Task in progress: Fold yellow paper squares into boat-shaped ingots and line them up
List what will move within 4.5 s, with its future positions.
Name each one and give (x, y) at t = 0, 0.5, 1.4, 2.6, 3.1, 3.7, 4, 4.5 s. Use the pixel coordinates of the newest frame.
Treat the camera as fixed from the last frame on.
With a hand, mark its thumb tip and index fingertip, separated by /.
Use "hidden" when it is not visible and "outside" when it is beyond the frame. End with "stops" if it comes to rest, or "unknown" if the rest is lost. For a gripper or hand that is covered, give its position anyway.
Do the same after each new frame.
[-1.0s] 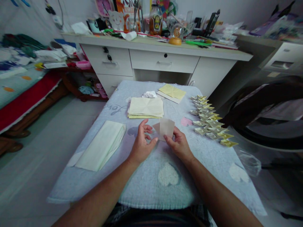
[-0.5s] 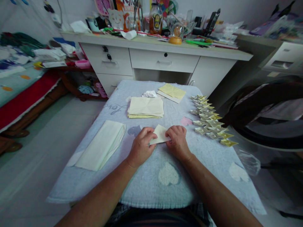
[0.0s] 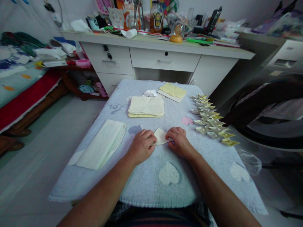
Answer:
left hand: (153, 144)/(156, 144) (153, 139)/(153, 142) (151, 138)/(148, 141) (148, 141)/(152, 140) (153, 140)/(151, 140) (147, 141)/(148, 141) (147, 141)/(148, 141) (145, 140)/(151, 138)
right hand: (171, 142)/(166, 140) (170, 136)/(170, 137) (171, 135)/(173, 137) (167, 138)/(165, 138) (157, 139)/(165, 136) (171, 136)/(172, 130) (175, 136)/(174, 128) (167, 139)/(166, 134)

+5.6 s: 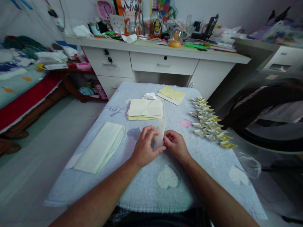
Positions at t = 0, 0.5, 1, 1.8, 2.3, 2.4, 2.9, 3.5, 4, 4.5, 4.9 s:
folded pale yellow paper: (160, 133) (160, 136) (162, 139) (164, 142) (165, 146) (166, 146) (165, 147) (164, 147) (161, 143) (160, 145) (161, 140)
left hand: (163, 146)/(159, 136) (161, 147)/(157, 128) (155, 147)/(156, 127) (158, 136)/(160, 130) (161, 137)/(164, 137) (161, 137)/(165, 138) (161, 138)/(163, 138) (159, 137)/(161, 139) (156, 136)/(157, 139) (157, 136)/(157, 139) (161, 140)/(159, 136)
right hand: (163, 138)/(163, 139) (161, 140)/(161, 137) (163, 141)/(161, 139) (162, 139)/(159, 138) (161, 140)/(160, 138) (161, 141)/(160, 138) (160, 143)/(160, 140) (162, 142)/(163, 140) (167, 137)/(161, 139) (163, 137)/(163, 141) (164, 134)/(164, 137)

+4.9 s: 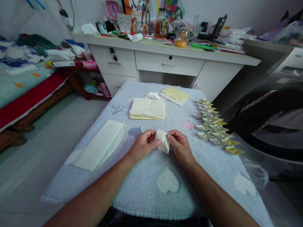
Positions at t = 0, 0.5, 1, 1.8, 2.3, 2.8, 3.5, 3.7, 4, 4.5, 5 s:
folded pale yellow paper: (162, 141) (161, 142) (161, 141) (157, 143) (156, 142) (157, 141) (161, 137) (162, 138) (162, 139) (161, 134) (161, 133)
left hand: (163, 141)/(161, 137) (161, 142)/(160, 140) (159, 141)/(154, 133) (158, 138)/(156, 133) (156, 137)/(155, 132) (156, 137)/(157, 133) (157, 141)/(156, 127) (157, 142)/(157, 134) (157, 143)/(159, 141) (157, 140)/(159, 137) (156, 137)/(160, 137)
right hand: (166, 135)/(166, 139) (164, 139)/(163, 137) (165, 137)/(168, 138) (162, 140)/(159, 137) (162, 140)/(158, 139) (162, 141)/(158, 140) (168, 134)/(168, 138) (168, 133)/(169, 137) (167, 134)/(168, 138) (165, 139)/(166, 131) (162, 143)/(160, 141)

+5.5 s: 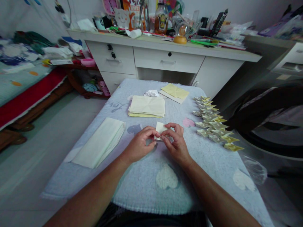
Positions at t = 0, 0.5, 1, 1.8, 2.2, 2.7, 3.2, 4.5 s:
folded pale yellow paper: (160, 131) (159, 132) (159, 132) (160, 130) (160, 130) (159, 131) (159, 136) (154, 142)
left hand: (155, 142)/(159, 138) (156, 142)/(158, 141) (158, 142)/(159, 141) (153, 142)/(162, 132) (154, 142)/(163, 131) (155, 142)/(161, 128) (157, 137)/(159, 134) (155, 137)/(156, 139)

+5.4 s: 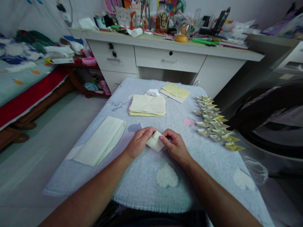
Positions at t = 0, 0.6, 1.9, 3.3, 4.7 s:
left hand: (155, 130)/(158, 137) (159, 136)/(157, 139) (159, 138)/(156, 140) (158, 133)/(157, 134) (153, 137)/(159, 135)
right hand: (159, 137)/(162, 141) (158, 139)/(160, 144) (165, 134)/(165, 138) (160, 136)/(163, 142) (159, 141)/(164, 135)

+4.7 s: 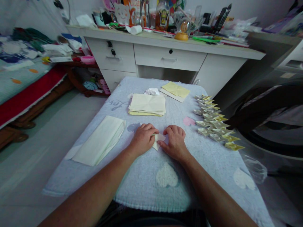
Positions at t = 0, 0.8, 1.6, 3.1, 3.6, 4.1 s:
left hand: (153, 137)/(159, 134) (156, 148)/(158, 134) (152, 141)/(158, 135) (154, 138)/(152, 133) (155, 137)/(153, 136) (159, 137)/(155, 140)
right hand: (159, 140)/(164, 134) (163, 136)/(163, 134) (155, 147)/(163, 134) (162, 138)/(163, 136) (160, 139)/(160, 134) (161, 136)/(161, 136)

